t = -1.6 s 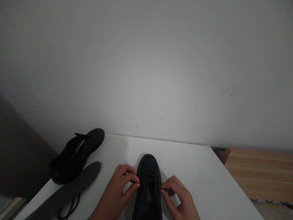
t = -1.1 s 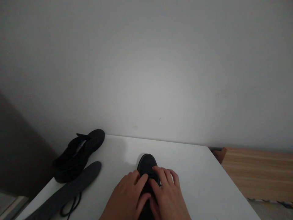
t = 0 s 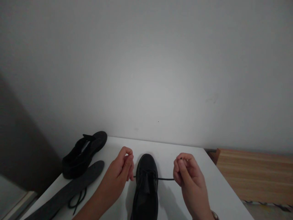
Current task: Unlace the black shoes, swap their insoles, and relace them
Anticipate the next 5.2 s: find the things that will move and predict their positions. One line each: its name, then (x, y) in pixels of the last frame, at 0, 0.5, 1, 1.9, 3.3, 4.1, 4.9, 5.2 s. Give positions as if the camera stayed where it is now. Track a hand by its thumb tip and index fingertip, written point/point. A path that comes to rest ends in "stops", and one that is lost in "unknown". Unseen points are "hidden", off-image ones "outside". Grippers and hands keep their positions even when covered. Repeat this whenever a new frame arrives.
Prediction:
left hand: (133, 154)/(134, 162) (142, 178)/(139, 189) (145, 184)/(139, 199) (144, 176)/(142, 188) (126, 160)/(128, 148) (130, 183)/(135, 187) (130, 182)/(136, 186) (134, 182)/(139, 185)
right hand: (180, 159)/(177, 161) (156, 181)/(158, 190) (156, 190)/(163, 203) (159, 176)/(160, 185) (172, 167)/(168, 171) (161, 184)/(160, 189) (157, 186)/(154, 189) (158, 186)/(152, 185)

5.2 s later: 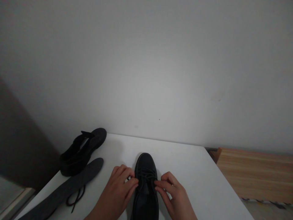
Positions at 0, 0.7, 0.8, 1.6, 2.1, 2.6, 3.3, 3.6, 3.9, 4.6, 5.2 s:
black shoelace: (147, 176) (148, 174) (148, 174) (150, 177) (150, 177) (150, 170) (150, 189) (150, 180) (149, 180) (154, 184) (156, 187)
left hand: (133, 181)/(139, 185) (138, 189)/(146, 186) (138, 189)/(145, 187) (141, 169)/(144, 177) (147, 179)/(150, 175) (149, 171)/(152, 175) (153, 191)/(158, 195) (150, 190)/(154, 187) (146, 181)/(148, 183) (148, 185)/(147, 193) (156, 193)/(155, 193)
right hand: (158, 185)/(152, 185) (158, 195)/(145, 182) (157, 193)/(145, 182) (159, 177)/(156, 180) (151, 178)/(149, 179) (153, 169)/(152, 172) (157, 169)/(148, 174) (151, 180)/(145, 176) (152, 178)/(149, 178) (164, 181)/(161, 182) (159, 186)/(157, 189)

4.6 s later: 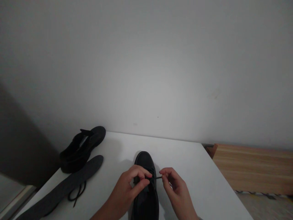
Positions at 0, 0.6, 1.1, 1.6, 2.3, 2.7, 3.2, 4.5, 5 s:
black leather shoe: (146, 189) (146, 189) (146, 189) (146, 189) (146, 189) (146, 189) (146, 189) (146, 189) (168, 179)
black shoelace: (153, 178) (155, 180) (148, 179) (150, 179) (151, 178) (150, 177) (150, 176) (148, 177) (147, 176)
left hand: (147, 178)/(146, 185) (155, 186)/(154, 186) (151, 179)/(153, 182) (150, 176)/(152, 178) (148, 178)/(153, 176) (147, 178)/(145, 174) (145, 178)/(151, 181) (136, 186)/(145, 188) (119, 186)/(125, 181)
right hand: (163, 175)/(159, 176) (158, 179)/(156, 182) (153, 180)/(149, 180) (151, 179)/(149, 184) (153, 179)/(152, 186) (153, 179)/(151, 184) (151, 177)/(151, 184) (156, 173)/(155, 177) unknown

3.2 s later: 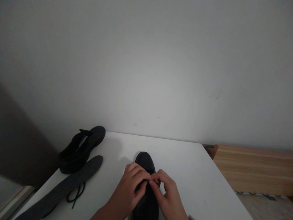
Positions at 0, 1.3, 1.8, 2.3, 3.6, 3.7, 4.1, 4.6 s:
black leather shoe: (147, 190) (147, 190) (166, 181) (181, 174) (207, 166) stops
black leather shoe: (81, 150) (81, 150) (81, 150) (81, 150) (78, 150) (76, 149) (97, 165) (143, 201)
black shoelace: (150, 177) (147, 179) (146, 178) (182, 159) (207, 153) stops
left hand: (144, 180)/(151, 183) (135, 188)/(145, 190) (118, 188)/(124, 183) (99, 197)/(105, 189) (70, 156)/(71, 154) (68, 156)/(68, 154) (94, 194)/(95, 190) outside
right hand: (151, 179)/(150, 186) (156, 175)/(155, 179) unknown

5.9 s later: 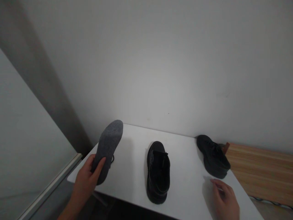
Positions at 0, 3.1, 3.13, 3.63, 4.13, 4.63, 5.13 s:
gray insole: (107, 150) hidden hidden hidden (177, 186) hidden hidden
left hand: (105, 159)/(103, 158) (160, 160)/(162, 164) (160, 160)/(162, 164) (160, 160)/(162, 157) (160, 146)/(160, 150) stops

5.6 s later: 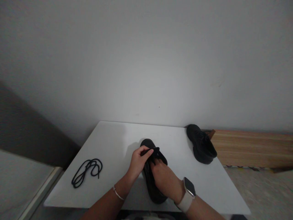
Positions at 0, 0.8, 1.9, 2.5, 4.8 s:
black shoelace: (87, 171) (87, 171) (87, 171) (87, 171) (192, 165)
left hand: (154, 150)/(152, 153) (154, 150)/(152, 154) (152, 154)/(152, 154) (146, 173)/(156, 165) (90, 146)/(88, 152)
right hand: (157, 168)/(150, 164) (162, 183)/(161, 188) (172, 178)/(162, 176) (158, 200)/(153, 200) (241, 153)/(238, 154)

